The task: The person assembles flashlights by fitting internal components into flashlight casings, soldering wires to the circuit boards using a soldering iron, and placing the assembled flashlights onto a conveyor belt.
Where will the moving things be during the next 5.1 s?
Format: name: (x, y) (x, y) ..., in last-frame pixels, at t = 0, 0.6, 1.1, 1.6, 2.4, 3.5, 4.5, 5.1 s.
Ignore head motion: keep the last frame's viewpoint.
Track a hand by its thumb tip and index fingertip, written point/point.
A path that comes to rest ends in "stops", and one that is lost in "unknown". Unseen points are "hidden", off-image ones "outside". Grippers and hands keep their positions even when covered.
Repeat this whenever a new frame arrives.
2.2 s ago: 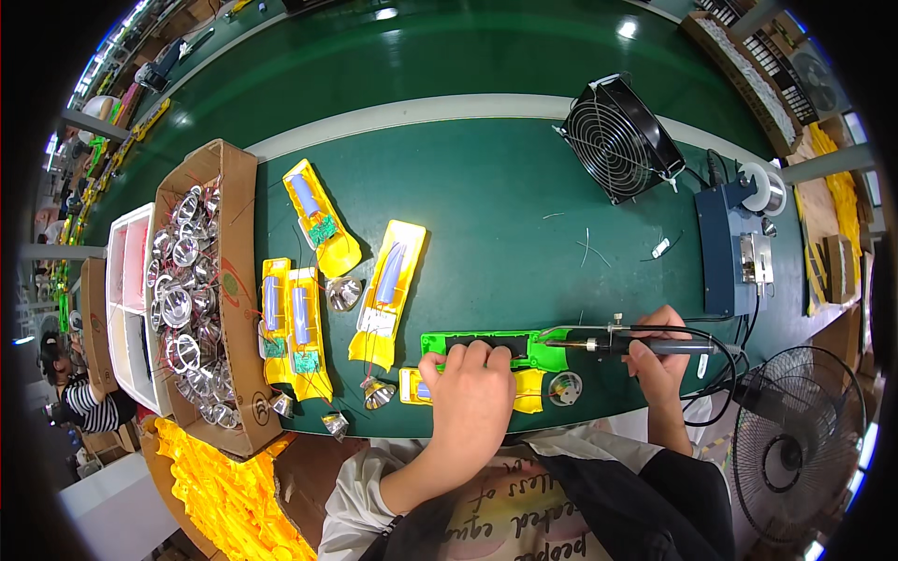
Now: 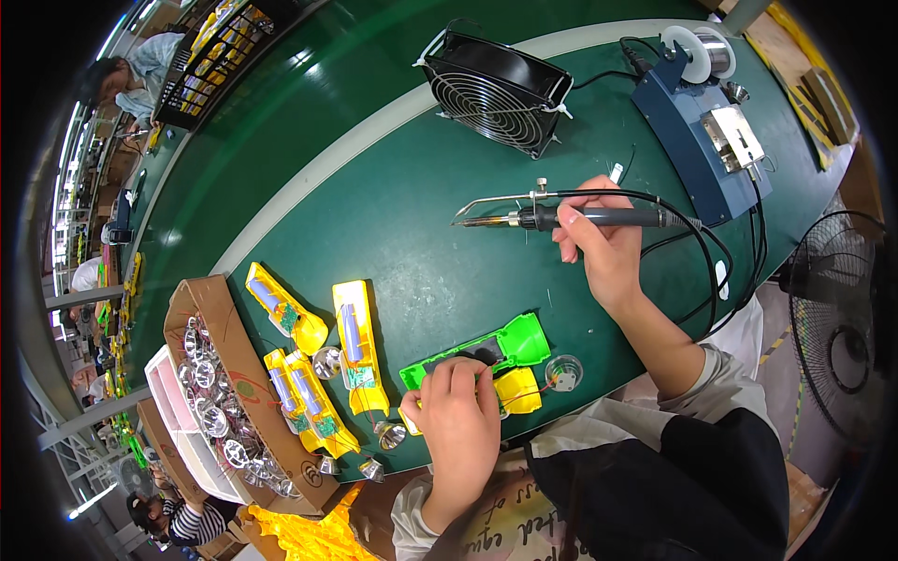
soldering iron: (582, 217) (584, 217) (582, 213) (579, 209) (624, 199) (616, 205) (610, 192) (621, 173)
green flashlight casing half: (477, 356) (477, 356) (457, 373) (473, 393) (173, 196) (179, 244) stops
yellow flashlight casing with battery and circuit board: (477, 401) (477, 401) (477, 401) (477, 409) (183, 196) (187, 242) stops
yellow flashlight casing with battery and circuit board: (359, 346) (359, 346) (359, 346) (359, 346) (359, 346) (359, 346) (395, 352) (405, 360)
left hand: (482, 377)/(477, 369) (458, 360)/(456, 338) (436, 397)/(424, 364) (482, 416)/(459, 377) (193, 211)/(171, 219) (394, 432)/(359, 424) (431, 391)/(410, 383) (224, 448)/(220, 449)

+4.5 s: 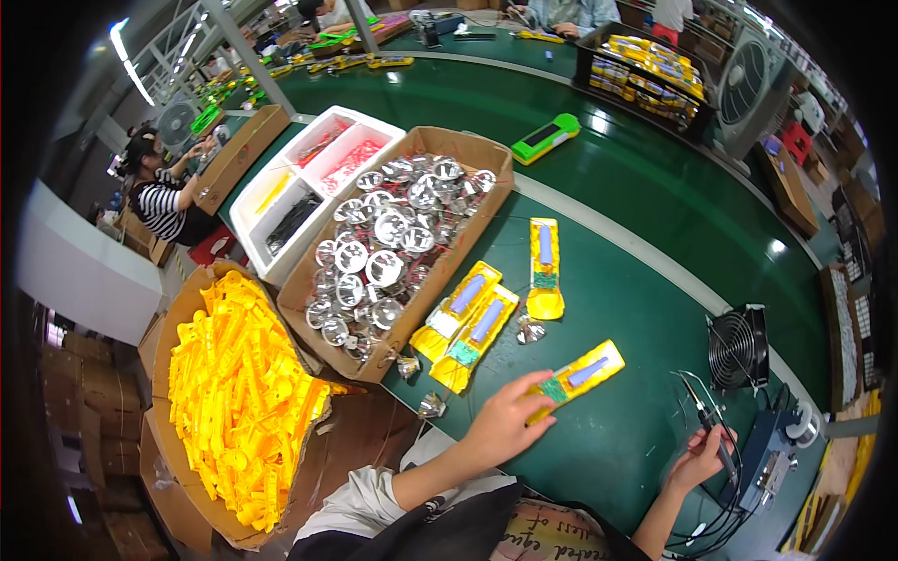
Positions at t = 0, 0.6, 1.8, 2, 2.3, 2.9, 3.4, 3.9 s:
soldering iron: (716, 438) (724, 436) (715, 440) (711, 438) (713, 438) (677, 467) (634, 468) (627, 472)
short black wire: hidden hidden (250, 186) (257, 170) (338, 248) (537, 419) (547, 422) (548, 423)
left hand: (552, 420)/(549, 402) (296, 222)/(291, 218) (250, 183)/(249, 179) (252, 178)/(255, 169) (420, 385)/(429, 386) (517, 429)/(515, 425) (526, 431)/(525, 427) (528, 432)/(527, 428)
right hand: (721, 426)/(721, 426) (729, 428)/(728, 427) (717, 427)/(720, 428) (714, 427)/(717, 429) (716, 429)/(719, 431) (689, 461)/(690, 466) (640, 461)/(643, 466) (625, 462)/(632, 464)

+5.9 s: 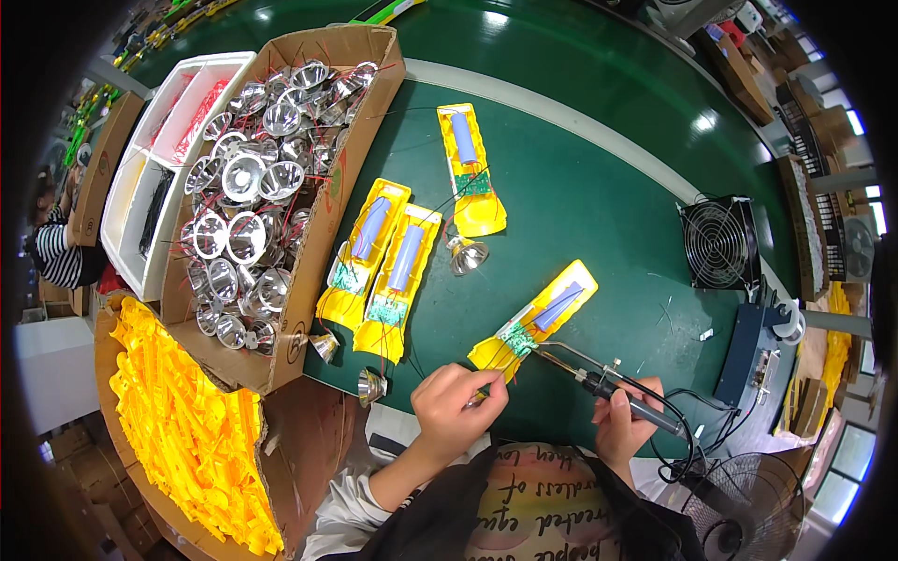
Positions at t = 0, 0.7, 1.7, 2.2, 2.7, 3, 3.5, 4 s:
soldering iron: (622, 398) (630, 401) (619, 398) (618, 399) (623, 402) (633, 401) (642, 396) (650, 396)
right hand: (619, 390)/(627, 388) (633, 396)/(639, 392) (612, 392)/(623, 388) (609, 391)/(620, 389) (615, 394)/(626, 390) (630, 392)/(636, 390) (643, 389)/(649, 387) (651, 388)/(657, 387)

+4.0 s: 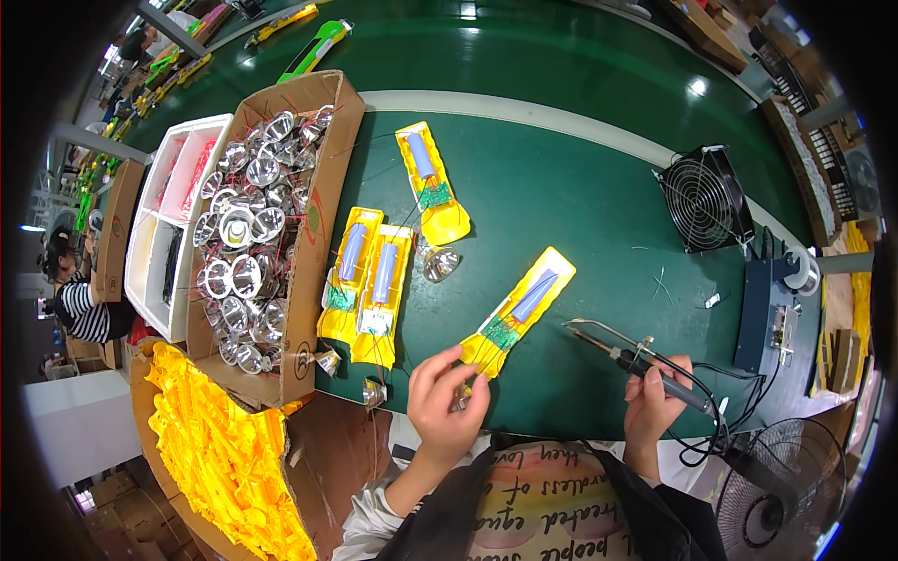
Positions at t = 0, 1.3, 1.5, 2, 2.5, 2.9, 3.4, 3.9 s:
soldering iron: (652, 374) (706, 300) (701, 291) (703, 288) (701, 301) stops
yellow flashlight casing with battery and circuit board: (518, 313) (512, 321) (518, 328) (526, 328) (494, 229) (413, 34) (405, 35) (384, 28)
left hand: (475, 376)/(469, 365) (544, 366)/(504, 350) (553, 371)/(503, 351) (526, 369)/(516, 373) (458, 289)/(449, 296) (385, 52)/(385, 56) (383, 50)/(379, 54) (459, 184)/(409, 144)
right hand: (653, 367)/(659, 365) (710, 287)/(706, 283) (708, 285)/(705, 279) (704, 277)/(699, 272) (700, 286)/(700, 284) (695, 295)/(697, 295) (697, 296)/(696, 300) (701, 299)/(703, 295)

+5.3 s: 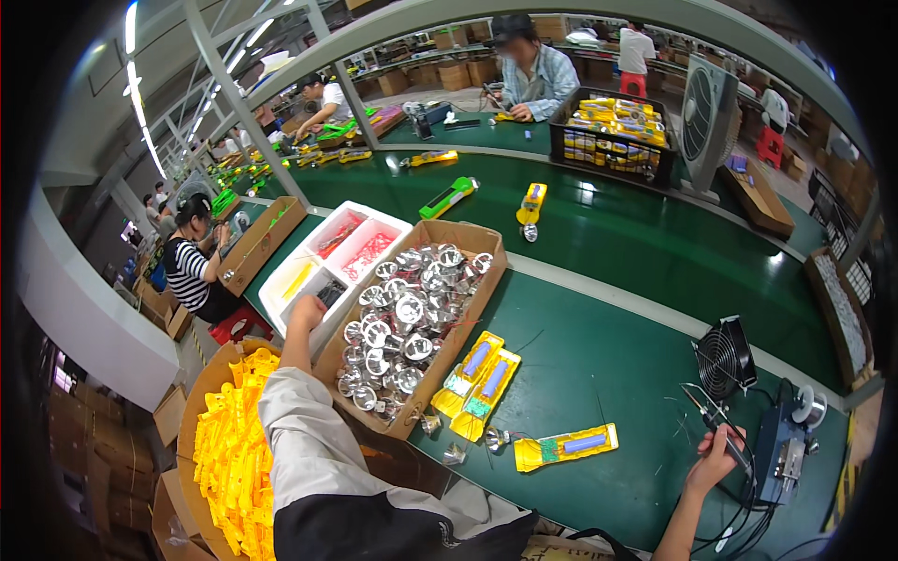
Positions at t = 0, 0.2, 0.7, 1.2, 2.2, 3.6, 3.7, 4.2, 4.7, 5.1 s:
soldering iron: (723, 436) (720, 438) (718, 441) (715, 440) (626, 519) (615, 518) (615, 517) (614, 518) (621, 522) (660, 518)
short black wire: hidden hidden (280, 266) (519, 454) (543, 472) stops
left hand: (319, 312)/(322, 311) (318, 305)/(318, 306) (284, 267)/(283, 267) (500, 460)/(503, 452) (524, 481)/(521, 477) stops
right hand: (724, 426)/(725, 425) (722, 427)/(724, 426) (721, 430)/(724, 432) (714, 432)/(723, 429) (631, 513)/(637, 516) (616, 512)/(623, 513) (615, 512)/(623, 513) (613, 513)/(623, 514) (624, 516)/(632, 519) (663, 509)/(666, 513)

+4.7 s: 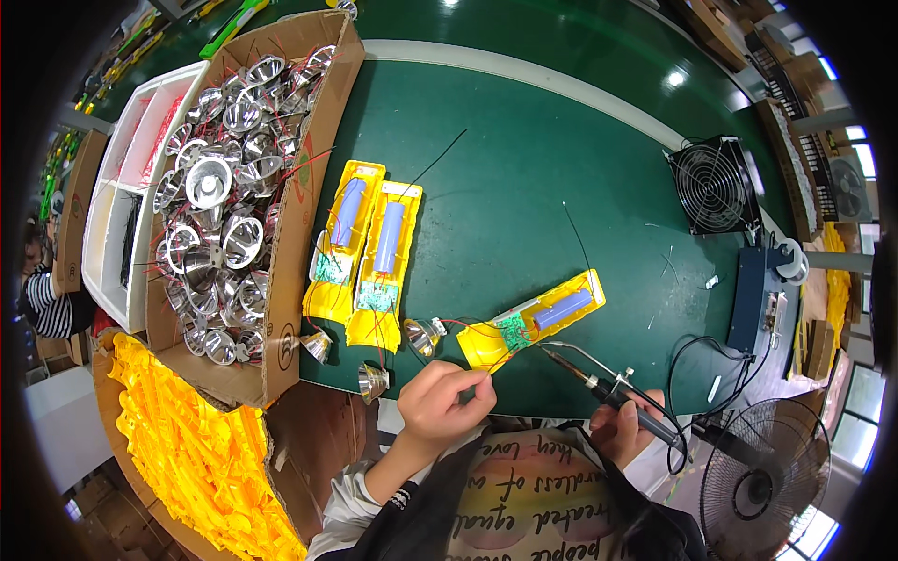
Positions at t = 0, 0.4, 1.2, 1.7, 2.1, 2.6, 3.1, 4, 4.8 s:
soldering iron: (626, 407) (667, 394) (695, 371) (728, 347) (731, 349) (723, 339) (716, 337) (733, 353) (663, 355)
yellow flashlight casing with battery and circuit board: (532, 320) (532, 320) (532, 320) (531, 313) (546, 324) (534, 307) (485, 321) (505, 330) (505, 328)
left hand: (483, 377)/(480, 375) (480, 375)/(476, 369) (474, 366)/(464, 360) (515, 342)/(520, 300) (534, 310)/(561, 296) (553, 322)/(505, 276) (470, 350)/(470, 293) (475, 398)/(487, 391) (507, 357)/(506, 351)
right hand: (631, 403)/(635, 398) (671, 385)/(671, 385) (702, 363)/(699, 363) (737, 348)/(733, 340) (740, 352)/(738, 345) (733, 335)/(728, 331) (719, 324)/(721, 327) (737, 347)/(735, 345) (666, 348)/(672, 343)

